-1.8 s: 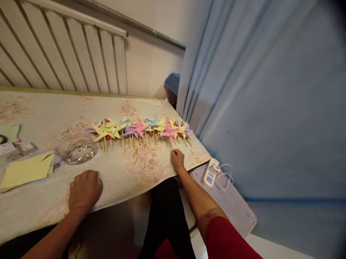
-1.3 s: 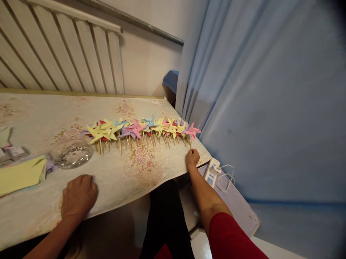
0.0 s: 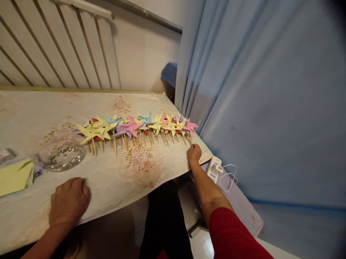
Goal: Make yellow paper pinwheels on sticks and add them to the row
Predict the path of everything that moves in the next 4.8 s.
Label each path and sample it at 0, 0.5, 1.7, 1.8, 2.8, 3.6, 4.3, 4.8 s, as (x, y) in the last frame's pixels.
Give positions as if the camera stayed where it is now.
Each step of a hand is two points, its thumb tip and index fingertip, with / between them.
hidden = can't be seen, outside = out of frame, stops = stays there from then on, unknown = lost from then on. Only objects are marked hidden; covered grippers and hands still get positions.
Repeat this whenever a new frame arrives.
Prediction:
left hand: (85, 183)/(84, 180) (85, 184)/(84, 181) (85, 183)/(84, 180) (85, 183)/(84, 180) (83, 190)/(86, 188) (77, 194)/(81, 193) (14, 201)/(9, 189) (10, 199)/(13, 188)
right hand: (193, 147)/(191, 146) (192, 147)/(191, 145) (192, 146)/(191, 144) (193, 146)/(192, 144) (189, 159)/(188, 157) (136, 169)/(134, 172) (119, 173)/(120, 175) (120, 173)/(121, 175)

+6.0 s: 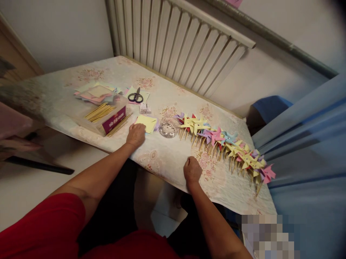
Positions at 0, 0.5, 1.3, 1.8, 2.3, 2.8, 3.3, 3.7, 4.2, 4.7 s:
yellow paper square with diagonal slits: (146, 123) (146, 123) (147, 123) (147, 121) (147, 121) (147, 120) (146, 111) (153, 121) (165, 137) (176, 138)
left hand: (144, 131)/(146, 130) (144, 131)/(146, 130) (143, 130)/(146, 130) (144, 126)/(145, 128) (143, 124)/(143, 127) (141, 122)/(142, 124) (138, 113)/(138, 113) unknown

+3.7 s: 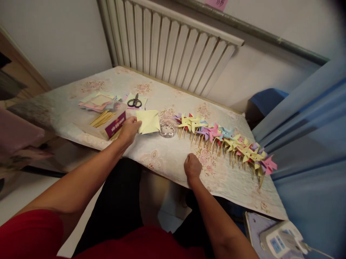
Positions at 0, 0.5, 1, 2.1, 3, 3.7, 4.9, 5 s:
yellow paper square with diagonal slits: (151, 123) (162, 136) (173, 137) (177, 159) (177, 159) (174, 157) stops
right hand: (189, 158)/(189, 159) (190, 157)/(189, 158) (190, 157)/(189, 158) (190, 157)/(189, 157) (182, 161)/(177, 153) (182, 160)/(178, 155) (176, 163)/(178, 156) (176, 164)/(178, 156)

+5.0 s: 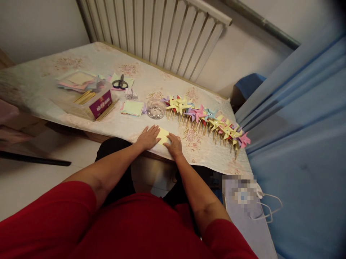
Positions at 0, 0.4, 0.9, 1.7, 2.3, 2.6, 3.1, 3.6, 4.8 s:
left hand: (160, 138)/(160, 130) (160, 138)/(160, 130) (160, 138)/(160, 130) (155, 137)/(157, 130) (149, 131)/(151, 124) (160, 136)/(162, 130) stops
right hand: (164, 143)/(166, 136) (169, 138)/(171, 134) (164, 141)/(164, 133) (156, 147)/(160, 136) stops

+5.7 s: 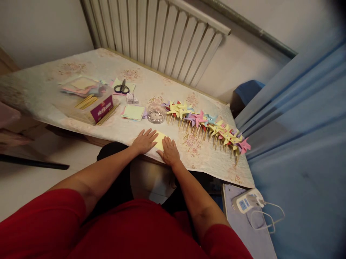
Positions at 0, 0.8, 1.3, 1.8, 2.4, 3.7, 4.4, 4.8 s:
yellow paper square with diagonal slits: (159, 141) (160, 140) (159, 141) (158, 139) (158, 138) (155, 135) stops
left hand: (156, 142)/(158, 135) (156, 142)/(159, 135) (151, 136)/(153, 130) (149, 127)/(148, 130) (150, 125)/(151, 128) (150, 122)/(151, 125) (166, 136)/(170, 131) (165, 136)/(169, 131)
right hand: (157, 151)/(162, 139) (157, 159)/(160, 146) (162, 153)/(163, 145) (159, 149)/(158, 144) (159, 147)/(157, 144) (159, 138)/(161, 131) (153, 144)/(152, 133) (151, 144)/(154, 133)

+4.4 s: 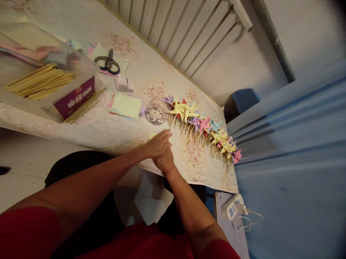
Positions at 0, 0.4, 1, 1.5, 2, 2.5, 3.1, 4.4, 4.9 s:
left hand: (170, 144)/(173, 136) (168, 142)/(171, 136) (168, 142)/(171, 137) (167, 143)/(171, 139) (168, 141)/(170, 135) (158, 130)/(160, 132) (153, 128)/(154, 131) stops
right hand: (151, 150)/(151, 137) (149, 151)/(154, 136) (148, 151)/(155, 136) (148, 152)/(158, 138) (148, 159)/(160, 145) (173, 157)/(174, 154) (170, 154)/(171, 153) (161, 153)/(161, 151) (166, 152)/(163, 150)

